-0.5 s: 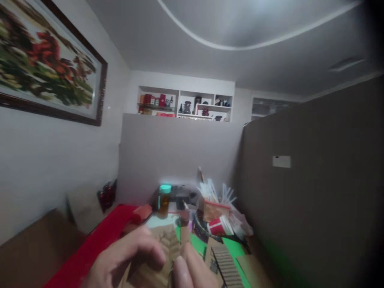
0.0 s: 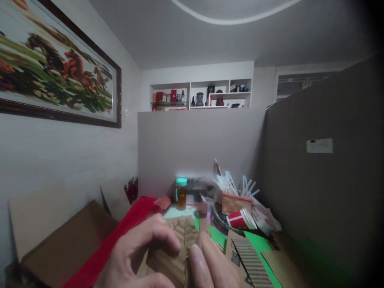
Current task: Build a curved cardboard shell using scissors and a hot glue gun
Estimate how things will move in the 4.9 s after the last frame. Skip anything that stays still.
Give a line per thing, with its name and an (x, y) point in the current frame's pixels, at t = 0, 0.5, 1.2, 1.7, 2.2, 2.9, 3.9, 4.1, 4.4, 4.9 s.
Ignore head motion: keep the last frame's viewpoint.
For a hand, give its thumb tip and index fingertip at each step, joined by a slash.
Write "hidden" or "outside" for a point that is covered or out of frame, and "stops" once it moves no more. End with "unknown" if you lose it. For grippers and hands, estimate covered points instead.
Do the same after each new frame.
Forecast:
curved cardboard shell: (175, 252) (174, 258) (176, 257) (169, 245) (168, 248) (174, 248) (174, 250) (174, 251) (174, 250) (168, 249)
left hand: outside/(173, 254) outside/(177, 255) (182, 287)/(174, 251) (172, 271)/(169, 238) (170, 274)/(169, 245) (171, 251)/(165, 239) (173, 263)/(162, 248) (174, 262)/(163, 248) (176, 269)/(162, 251) (168, 222)/(172, 212)

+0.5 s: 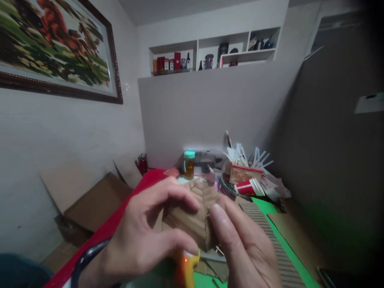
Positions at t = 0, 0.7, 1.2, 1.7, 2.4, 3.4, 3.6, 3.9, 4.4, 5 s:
curved cardboard shell: (191, 216) (194, 215) (185, 204) (184, 207) (190, 207) (190, 209) (189, 210) (190, 209) (183, 208) (173, 203)
left hand: (200, 248)/(195, 213) (200, 240)/(191, 210) (190, 227)/(185, 198) (187, 229)/(185, 205) (188, 210)/(180, 199) (189, 220)/(177, 207) (190, 220)/(178, 207) (193, 225)/(178, 210) (182, 184)/(185, 176) (175, 177)/(174, 188)

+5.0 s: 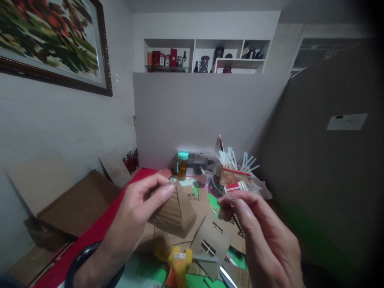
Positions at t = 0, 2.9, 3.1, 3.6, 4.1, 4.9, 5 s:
curved cardboard shell: (175, 212) hidden (178, 205) (199, 232) (197, 234) (196, 243) (197, 243)
right hand: (236, 199)/(227, 206) (174, 247)/(170, 230) (216, 211)/(221, 183) (210, 208)/(200, 194) (204, 215)/(197, 214) (211, 207)/(206, 204) (210, 210)/(208, 210)

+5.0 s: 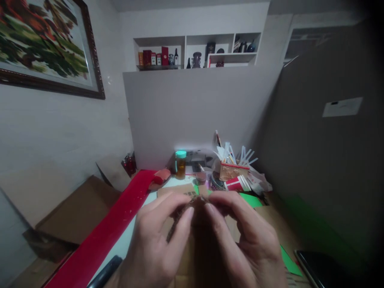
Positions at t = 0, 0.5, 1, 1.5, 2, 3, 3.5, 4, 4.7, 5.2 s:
curved cardboard shell: (197, 244) (195, 253) (197, 260) outside (188, 230) (185, 198) (189, 246) outside outside outside
left hand: (188, 208)/(198, 209) (183, 218)/(198, 218) (196, 212)/(201, 220) (193, 211)/(195, 218) (164, 177)/(165, 187) (181, 197)/(187, 191) (163, 210)/(178, 211) (185, 273)/outside unknown
right hand: (208, 208)/(206, 208) (203, 218)/(202, 223) (203, 212)/(203, 221) (199, 211)/(198, 220) (193, 212)/(191, 192) (225, 209)/(217, 184) (204, 256)/(198, 247) outside outside unknown

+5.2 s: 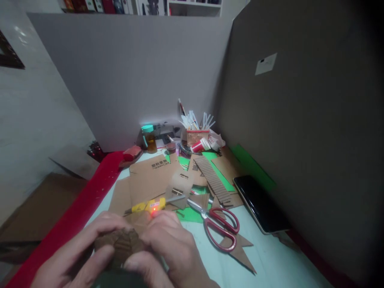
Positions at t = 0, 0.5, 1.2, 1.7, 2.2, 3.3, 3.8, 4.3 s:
curved cardboard shell: (125, 240) (147, 269) (129, 234) (132, 222) (135, 206) (132, 196) stops
red-handled scissors: (210, 219) (210, 219) (210, 219) (207, 219) (230, 192) hidden hidden (169, 188)
right hand: (130, 260)/(135, 259) outside/(153, 271) (198, 215)/(208, 234) (213, 222)/(208, 215) (225, 199)/(218, 185) unknown

